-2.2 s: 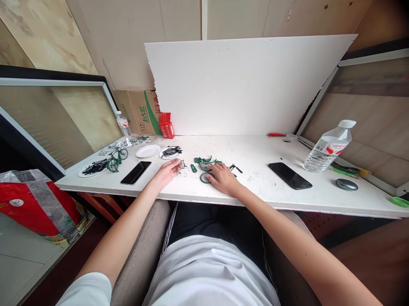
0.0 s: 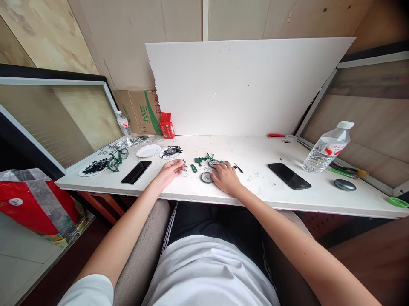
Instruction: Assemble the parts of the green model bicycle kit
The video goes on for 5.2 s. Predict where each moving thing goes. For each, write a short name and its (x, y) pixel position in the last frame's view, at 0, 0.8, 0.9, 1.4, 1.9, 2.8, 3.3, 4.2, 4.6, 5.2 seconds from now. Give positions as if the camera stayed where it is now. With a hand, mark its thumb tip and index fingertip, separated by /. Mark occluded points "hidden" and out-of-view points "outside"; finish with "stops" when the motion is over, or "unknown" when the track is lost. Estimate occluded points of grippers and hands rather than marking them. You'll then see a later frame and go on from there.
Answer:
small silver model handlebar: (184, 166) (184, 166) (184, 166) (184, 166) (183, 166) (182, 165) (198, 171) stops
left hand: (183, 163)/(182, 162) (184, 163)/(182, 161) (183, 162)/(182, 161) (183, 163)/(182, 161) (184, 163)/(182, 161) (182, 162)/(181, 161) (197, 168)/(196, 167) (197, 169)/(198, 167) stops
right hand: (211, 173)/(213, 167) (196, 166)/(196, 161) (198, 166)/(199, 161) (197, 167)/(198, 163) (198, 167)/(197, 165) (199, 163)/(198, 165) (205, 161)/(204, 164) (200, 164)/(200, 167) stops

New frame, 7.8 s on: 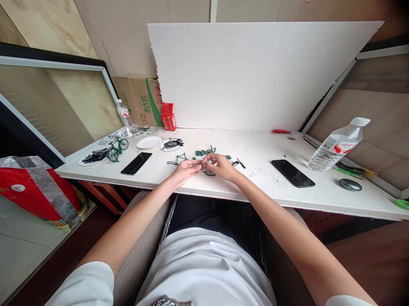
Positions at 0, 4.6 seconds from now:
small silver model handlebar: (203, 164) (213, 140)
left hand: (202, 166)/(204, 162) (216, 139)/(215, 138)
right hand: (204, 161)/(203, 164) (202, 178)/(204, 188)

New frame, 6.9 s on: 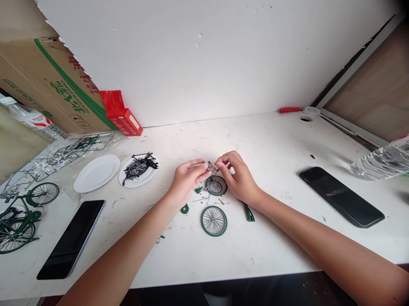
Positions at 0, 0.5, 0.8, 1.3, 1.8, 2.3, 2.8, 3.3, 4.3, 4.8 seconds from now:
right hand: (218, 163)/(216, 166) (217, 165)/(214, 165) (216, 166)/(213, 167) (215, 168)/(212, 168) (216, 169)/(213, 170) (216, 168)/(213, 168) (215, 167)/(213, 164) stops

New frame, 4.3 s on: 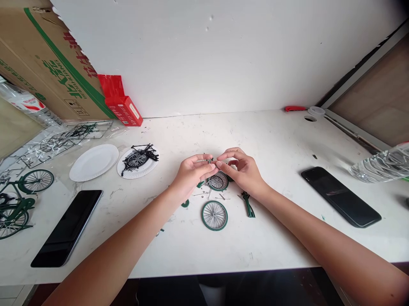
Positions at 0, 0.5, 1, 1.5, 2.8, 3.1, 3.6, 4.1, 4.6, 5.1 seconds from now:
model wheel with green fork and fender: (217, 180) (217, 180) (217, 180) (217, 180) (215, 180) (220, 174) (225, 165) stops
left hand: (216, 164)/(212, 158) (213, 163)/(211, 159) (213, 164)/(212, 159) (213, 164)/(212, 159) (207, 160)/(204, 155) (206, 158)/(202, 154) (208, 159)/(205, 156) (212, 161)/(209, 157) stops
right hand: (217, 163)/(217, 160) (216, 165)/(216, 159) (217, 164)/(217, 159) (219, 162)/(220, 155) (215, 193)/(210, 176) (220, 184)/(212, 173) (223, 166)/(220, 163) (222, 157)/(224, 165) (222, 158)/(227, 168) (222, 158)/(227, 167)

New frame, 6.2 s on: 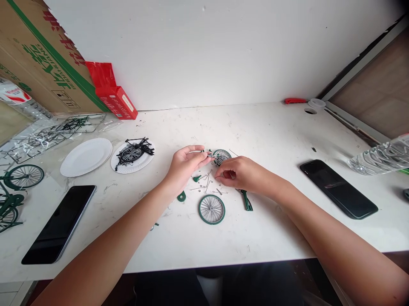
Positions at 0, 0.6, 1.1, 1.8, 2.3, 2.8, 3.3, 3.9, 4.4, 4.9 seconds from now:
left hand: (207, 152)/(204, 149) (207, 152)/(205, 149) (208, 153)/(205, 150) (210, 154)/(206, 151) (212, 155)/(208, 151) (211, 156)/(208, 151) (212, 157)/(210, 152) stops
right hand: (220, 179)/(218, 182) (222, 175)/(216, 176) (217, 178)/(216, 180) (216, 171)/(215, 173) (220, 158)/(218, 159) (218, 161)/(216, 162) stops

